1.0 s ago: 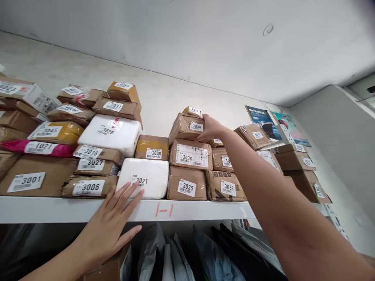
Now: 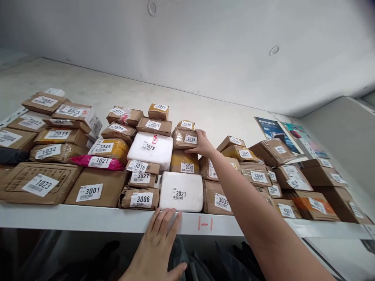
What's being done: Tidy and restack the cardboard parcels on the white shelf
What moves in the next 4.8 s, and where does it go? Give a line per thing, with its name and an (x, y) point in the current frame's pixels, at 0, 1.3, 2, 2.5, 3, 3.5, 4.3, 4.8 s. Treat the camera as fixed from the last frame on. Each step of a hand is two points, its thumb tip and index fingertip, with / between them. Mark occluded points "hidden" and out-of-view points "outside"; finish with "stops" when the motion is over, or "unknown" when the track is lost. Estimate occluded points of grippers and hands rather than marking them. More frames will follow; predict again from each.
yellow parcel 3041 stacked with flat parcel 3042: (239, 151) (239, 151) (239, 151) (239, 151) (239, 151) (239, 149) (212, 143) (219, 144)
small brown box 4009: (266, 162) (266, 162) (266, 162) (266, 162) (266, 162) (266, 162) (269, 162) (259, 159)
left hand: (184, 258)/(184, 214) (183, 245)/(187, 214) (151, 203)/(156, 184) (197, 181)/(200, 162) (253, 162)/(250, 145) (244, 159)/(241, 145) (211, 147)/(213, 135) (219, 153)/(217, 138)
right hand: (186, 152)/(195, 129) (156, 158)/(162, 158) (171, 166)/(180, 155) (237, 215)/(236, 204) (278, 203)/(278, 185) (319, 232)/(312, 215) (272, 168)/(275, 162) (258, 162)/(261, 160)

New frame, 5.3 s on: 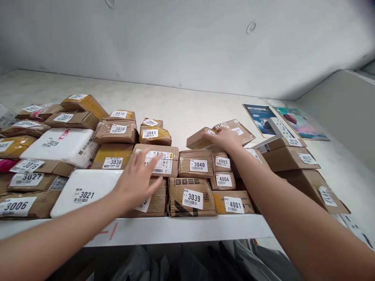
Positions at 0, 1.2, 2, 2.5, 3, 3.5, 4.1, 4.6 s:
small brown box 4009: (203, 138) (224, 146) (218, 146) (218, 146) (216, 145) (219, 146) stops
taped brown box 4017: (234, 131) (228, 133) (204, 112) (188, 130) (194, 130) (192, 133) (192, 134) (196, 134)
left hand: (160, 174)/(162, 155) (219, 151)/(215, 137) (184, 119)/(180, 116) (183, 135)/(171, 117) (190, 141)/(184, 109) (179, 143)/(186, 116) (184, 145)/(185, 118) (213, 151)/(213, 126)
right hand: (203, 134)/(214, 135) (224, 139)/(244, 121) (201, 112)/(227, 100) (175, 130)/(202, 118) (207, 147)/(208, 142) (210, 147)/(214, 143) (229, 135)/(232, 131) (237, 158)/(256, 146)

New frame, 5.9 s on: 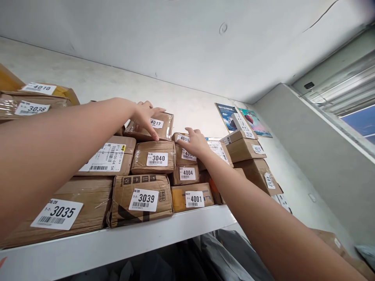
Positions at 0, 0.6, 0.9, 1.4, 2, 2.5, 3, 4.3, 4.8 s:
left hand: (158, 140)/(163, 109) (151, 141)/(161, 110) (149, 140)/(159, 106) (151, 133)/(160, 96) (153, 139)/(163, 107) (150, 139)/(165, 107) (160, 130)/(163, 105) (145, 197)/(171, 175) unknown
right hand: (179, 140)/(185, 128) (173, 140)/(180, 134) (175, 141)/(182, 134) (173, 140)/(181, 134) (175, 136)/(181, 129) (178, 127)/(180, 123) (176, 137)/(179, 135) (170, 178)/(196, 160) (211, 184)/(243, 172)

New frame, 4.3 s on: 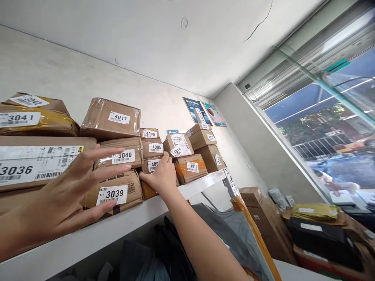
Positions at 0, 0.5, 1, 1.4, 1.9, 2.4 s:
brown box 4015 stacked with flat box 4016: (202, 137) (202, 137) (202, 137) (202, 137) (204, 136) (194, 85)
brown box with sideways label: (212, 158) (212, 158) (212, 158) (211, 156) (211, 158) (209, 141)
right hand: (140, 173)/(163, 153) (176, 171)/(200, 157) (179, 176)/(200, 157) (208, 160)/(220, 151) (212, 159)/(217, 151) (211, 145)/(216, 134)

